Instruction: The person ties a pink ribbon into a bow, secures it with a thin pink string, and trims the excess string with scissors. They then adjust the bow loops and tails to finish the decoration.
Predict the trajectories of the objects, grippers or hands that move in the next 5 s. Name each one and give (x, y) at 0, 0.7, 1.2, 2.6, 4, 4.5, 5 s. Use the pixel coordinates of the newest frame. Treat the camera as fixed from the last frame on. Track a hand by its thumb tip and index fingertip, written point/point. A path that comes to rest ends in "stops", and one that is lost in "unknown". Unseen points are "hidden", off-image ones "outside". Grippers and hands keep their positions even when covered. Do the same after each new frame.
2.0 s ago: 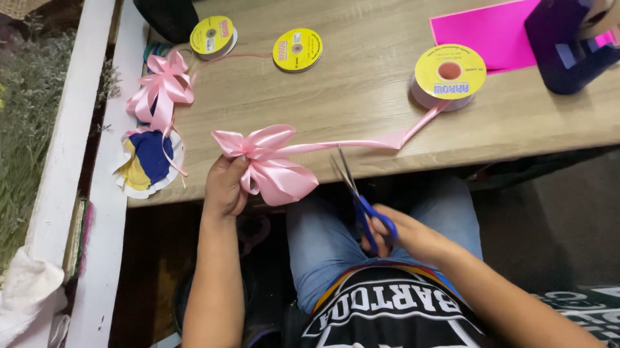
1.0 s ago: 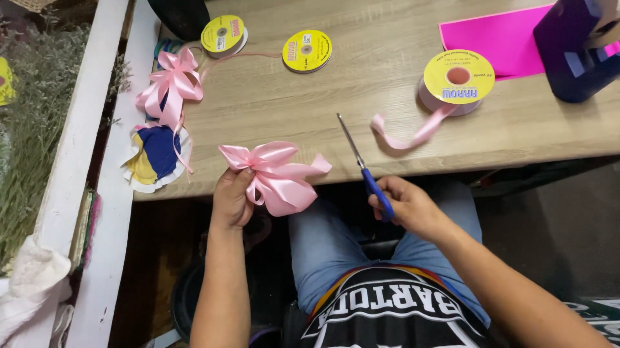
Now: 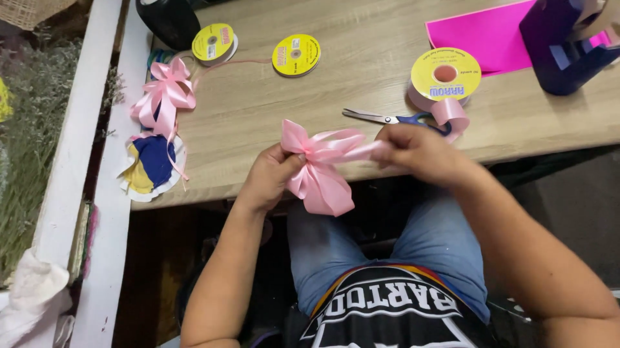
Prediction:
pink satin ribbon bow: (318, 166) (299, 179) (249, 176) (265, 226) (265, 242) (275, 226) (288, 182)
flat yellow spool of thin ribbon: (295, 55) (295, 55) (295, 55) (308, 77) (302, 85) stops
thin pink ribbon string: (242, 62) (242, 62) (242, 62) (331, 94) (213, 30) (399, 13) (389, 176)
left hand: (306, 157)/(308, 146) (282, 170)/(289, 158) (231, 173)/(231, 162) (249, 226)/(250, 217) (250, 239)/(251, 229) (260, 222)/(262, 212) (271, 177)/(271, 168)
right hand: (374, 149)/(371, 150) (411, 148)/(408, 133) (468, 114)/(472, 92) (263, 115)/(265, 112) (236, 35)/(221, 38) (500, 0)/(486, 12) (473, 192)/(481, 192)

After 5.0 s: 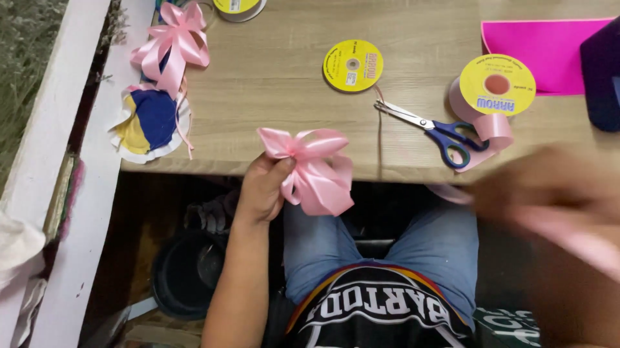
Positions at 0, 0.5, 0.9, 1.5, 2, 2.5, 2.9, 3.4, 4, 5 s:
pink satin ribbon bow: (310, 168) (322, 170) (328, 176) (328, 177) (329, 172) (327, 171) (330, 172) (333, 172) (333, 172) (357, 185)
thin pink ribbon string: (441, 189) (374, 129) (372, 129) (374, 134) (379, 128) (378, 129) (380, 130) (383, 129) (382, 127) (382, 114)
left hand: (292, 160)/(294, 149) (313, 167)/(314, 150) (318, 170)/(319, 157) (322, 169)/(322, 151) (316, 168)/(317, 151) (314, 166)/(315, 151) (319, 166)/(320, 154) (324, 165)/(325, 155) (325, 166)/(327, 154) (356, 178)/(353, 172)
right hand: (527, 222)/(529, 221) (327, 172)/(326, 162) (335, 175)/(333, 169) (338, 165)/(335, 162) (350, 162)/(355, 162) (347, 169)/(352, 169) (347, 167)/(352, 168) (346, 166)/(352, 164) (341, 165)/(345, 160) (340, 156)/(333, 150)

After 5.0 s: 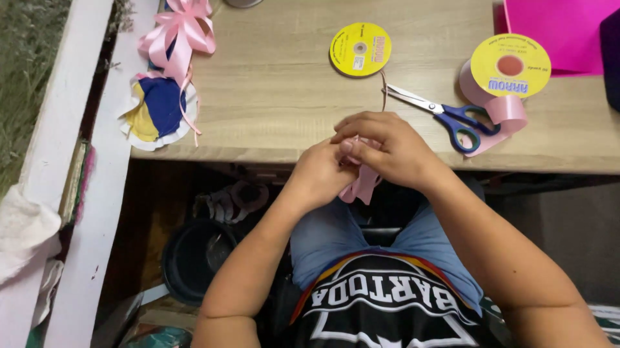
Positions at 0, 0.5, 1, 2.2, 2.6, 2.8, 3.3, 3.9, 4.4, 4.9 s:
pink satin ribbon bow: (360, 174) (374, 170) (379, 170) (340, 134) (316, 124) (305, 119) (294, 116) (295, 111) (313, 100) (317, 93)
thin pink ribbon string: (384, 99) (385, 109) (391, 110) (351, 198) (351, 189) (362, 188) (357, 147) (348, 146) (342, 139) (347, 69)
left hand: (360, 167)/(357, 161) (362, 165)/(362, 158) (365, 161)/(368, 158) (329, 128)/(325, 120) (299, 115)/(294, 108) (286, 111)/(283, 108) (281, 113)/(276, 110) (281, 113)/(277, 107) (304, 99)/(299, 93) (300, 76)/(298, 85)
right hand: (343, 144)/(336, 138) (368, 147)/(366, 145) (374, 152)/(370, 143) (355, 222)/(356, 218) (420, 244)/(414, 244) (443, 228)/(433, 225) (365, 78)/(363, 73) (344, 114)/(338, 115) (364, 135)/(359, 132) (353, 89)/(354, 110)

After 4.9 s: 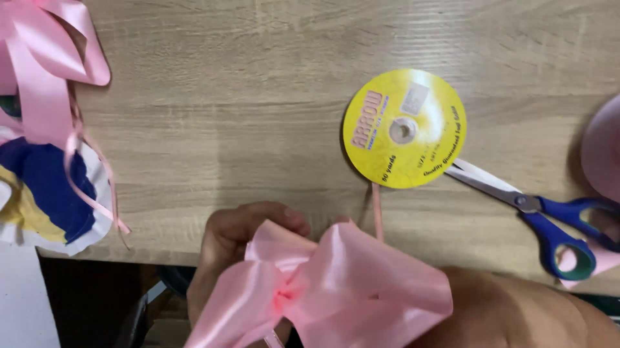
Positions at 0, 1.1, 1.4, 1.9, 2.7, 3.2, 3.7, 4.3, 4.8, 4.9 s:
pink satin ribbon bow: (320, 290) (280, 257) (281, 259) (334, 287) (347, 312) (357, 273) (372, 252) (392, 255) (402, 255) (402, 254)
thin pink ribbon string: (377, 215) outside outside outside outside outside outside outside outside outside
left hand: (280, 266)/(280, 236) (264, 266)/(263, 248) (261, 264)/(250, 248) (311, 290)/(302, 275) (326, 319)/(319, 289) (346, 285)/(332, 261) (362, 273)/(356, 253) (391, 280)/(378, 259) (393, 272)/(389, 259) (390, 268)/(390, 259)
right hand: outside (377, 338)/(350, 322) outside/(351, 314) (362, 206)/(365, 180) outside/(374, 337) (373, 269)/(382, 260) (375, 241)/(375, 219) (391, 223)/(385, 191) (397, 224)/(386, 187) (400, 222)/(386, 183)

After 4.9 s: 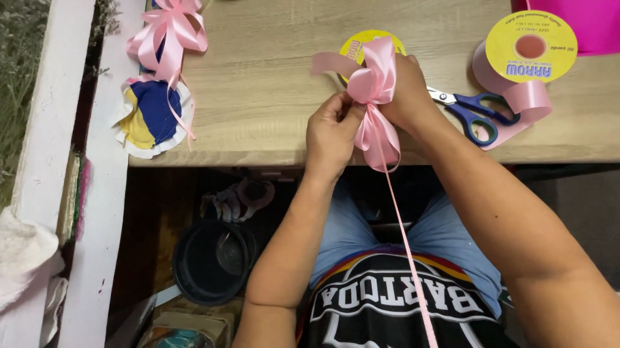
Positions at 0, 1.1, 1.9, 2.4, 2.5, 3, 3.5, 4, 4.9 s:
pink satin ribbon bow: (372, 102) (371, 112) (407, 130) (402, 143) (395, 145) (394, 156) (388, 168) (382, 162) (377, 156)
thin pink ribbon string: (403, 232) (366, 171) (376, 100) (372, 100) (370, 100) (373, 102) (384, 106) (380, 103) (367, 94)
left hand: (364, 102)/(364, 97) (362, 102)/(359, 93) (395, 143)/(381, 113) (377, 139)/(385, 131) (375, 137)/(383, 129) (387, 151)/(385, 144) (405, 180)/(396, 159) (380, 164)/(372, 150) (380, 161)/(370, 151)
right hand: (369, 77)/(361, 61) (376, 112)/(378, 108) (419, 109)/(403, 106) (406, 130)/(404, 128) (405, 132)/(403, 130) (401, 145)/(400, 140) (391, 167)/(397, 158) (403, 155)/(408, 147) (391, 137)/(394, 129)

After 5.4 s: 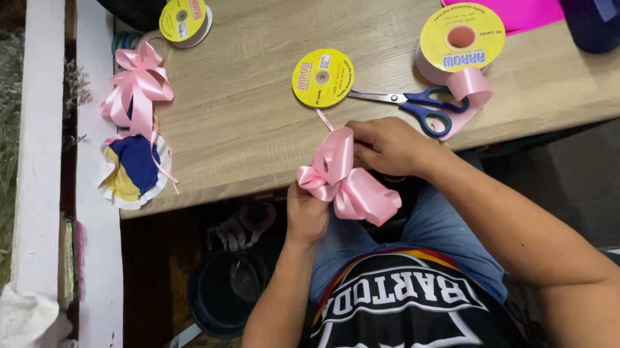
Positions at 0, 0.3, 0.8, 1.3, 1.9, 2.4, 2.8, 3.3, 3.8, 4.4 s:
pink satin ribbon bow: (344, 179) (343, 192) (337, 167) (335, 164) (339, 164) (336, 166) (328, 170) (350, 178) (351, 172) (342, 184)
thin pink ribbon string: (325, 120) (312, 130) (317, 124) (316, 121) (318, 129) (324, 121) (324, 120) (325, 134) (318, 130) (315, 133)
left hand: (344, 183)/(331, 178) (338, 200)/(327, 203) (333, 178)/(326, 172) (335, 183)/(325, 170) (340, 178)/(331, 163) (338, 180)/(330, 174) (337, 186)/(331, 180) (350, 185)/(341, 173) (345, 179)/(341, 171) (341, 188)/(334, 184)
right hand: (347, 149)/(348, 142) (349, 154)/(346, 151) (348, 165)/(341, 162) (348, 169)/(350, 163) (346, 159)/(339, 151) (350, 160)/(343, 153) (343, 167)/(347, 167) (355, 171)/(355, 165) (354, 163)/(349, 163) (353, 183)/(351, 179)

